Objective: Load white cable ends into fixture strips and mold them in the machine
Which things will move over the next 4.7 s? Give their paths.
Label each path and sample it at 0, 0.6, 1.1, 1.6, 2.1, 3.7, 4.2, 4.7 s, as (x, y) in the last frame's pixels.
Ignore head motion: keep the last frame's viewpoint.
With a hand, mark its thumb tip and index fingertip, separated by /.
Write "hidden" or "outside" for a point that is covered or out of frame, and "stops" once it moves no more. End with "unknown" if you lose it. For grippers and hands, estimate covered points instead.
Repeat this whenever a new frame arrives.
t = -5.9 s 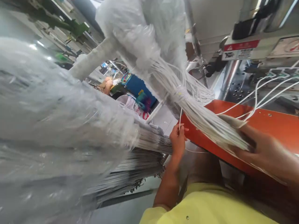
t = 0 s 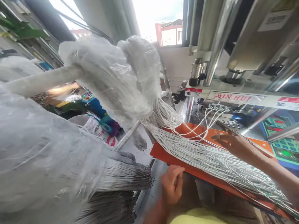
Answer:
metal fixture strip: (241, 137) (241, 137) (241, 137) (241, 137) (241, 137) (241, 137) (242, 136) (234, 140)
small bunch of white cables with green ends: hidden hidden hidden hidden hidden (232, 159) (219, 152) (224, 150)
left hand: (181, 175)/(185, 169) (208, 153)/(210, 144) (207, 161)/(209, 155) (206, 161)/(209, 156) (206, 159)/(210, 154) (256, 155)/(245, 159) (237, 144)/(229, 143) (237, 148)/(237, 148)

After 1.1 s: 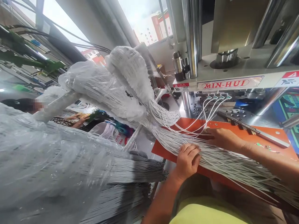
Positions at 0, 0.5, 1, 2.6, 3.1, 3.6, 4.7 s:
metal fixture strip: (252, 129) (252, 129) (252, 129) (252, 129) (248, 126) (236, 131) (232, 132)
small bunch of white cables with green ends: hidden hidden hidden (223, 155) (212, 146) (218, 145) (220, 143)
left hand: (199, 157)/(202, 150) (198, 157)/(202, 151) (197, 155)/(201, 150) (250, 149)/(241, 153) (232, 138)/(226, 136) (233, 141)/(233, 142) (233, 140)/(235, 140)
right hand: (209, 140)/(205, 135) (208, 136)/(205, 138) (205, 134)/(207, 136) (245, 146)/(230, 139) (268, 136)/(259, 131) (242, 136)/(238, 135) (244, 140)/(234, 131)

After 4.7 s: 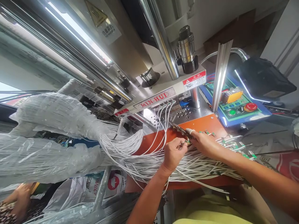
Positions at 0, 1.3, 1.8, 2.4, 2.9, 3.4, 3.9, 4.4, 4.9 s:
small bunch of white cables with green ends: (178, 152) (173, 149) (173, 150) (174, 150) (175, 149) stops
left hand: (186, 144)/(188, 143) (183, 138)/(180, 136) (184, 138)/(181, 137) (185, 134)/(179, 134) (179, 135)/(179, 136) (184, 136)/(182, 136) (177, 134)/(176, 133) (178, 137)/(181, 137) (178, 137)/(181, 137)
right hand: (194, 139)/(187, 133) (188, 143)/(186, 135) stops

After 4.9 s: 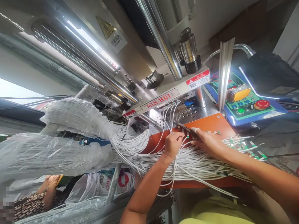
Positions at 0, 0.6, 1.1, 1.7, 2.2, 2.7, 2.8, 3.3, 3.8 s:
left hand: (183, 136)/(186, 136) (183, 135)/(186, 134) (184, 134)/(186, 133) (178, 133)/(175, 133) (178, 132)/(181, 132) (179, 132)/(181, 132) (178, 131)/(181, 131) (178, 131)/(182, 131) (183, 132)/(181, 130)
right hand: (194, 141)/(191, 131) (194, 141)/(193, 136) (194, 141)/(192, 131) (194, 141)/(193, 133) (195, 140)/(192, 131) (194, 140)/(193, 134) (194, 141)/(194, 136) (194, 141)/(192, 134) (196, 144)/(198, 136)

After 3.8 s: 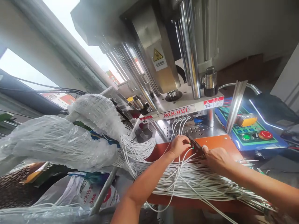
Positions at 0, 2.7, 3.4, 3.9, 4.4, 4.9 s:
metal fixture strip: (198, 148) (207, 152) (207, 152) (207, 152) (207, 152) (204, 152)
metal fixture strip: hidden hidden (206, 132) (218, 137) (214, 136) (208, 137)
small bunch of white cables with molded ends: (179, 127) (181, 127) (128, 116) (139, 127) hidden hidden
left hand: (191, 146)/(190, 144) (186, 125)/(186, 131) (116, 112)/(120, 113) (135, 121)/(134, 122) (188, 149)/(192, 142) (190, 145)/(195, 139)
right hand: (204, 160)/(206, 153) (183, 113)/(184, 114) (208, 134)/(212, 135) (224, 140)/(232, 144) (225, 141)/(229, 143) (218, 141)/(220, 139)

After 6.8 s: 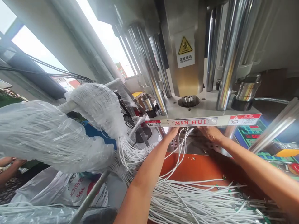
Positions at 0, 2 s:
small bunch of white cables with green ends: (183, 140) (182, 152)
left hand: (182, 125)/(182, 122) (192, 130)/(193, 130)
right hand: (199, 127)/(198, 127) (208, 132)/(202, 131)

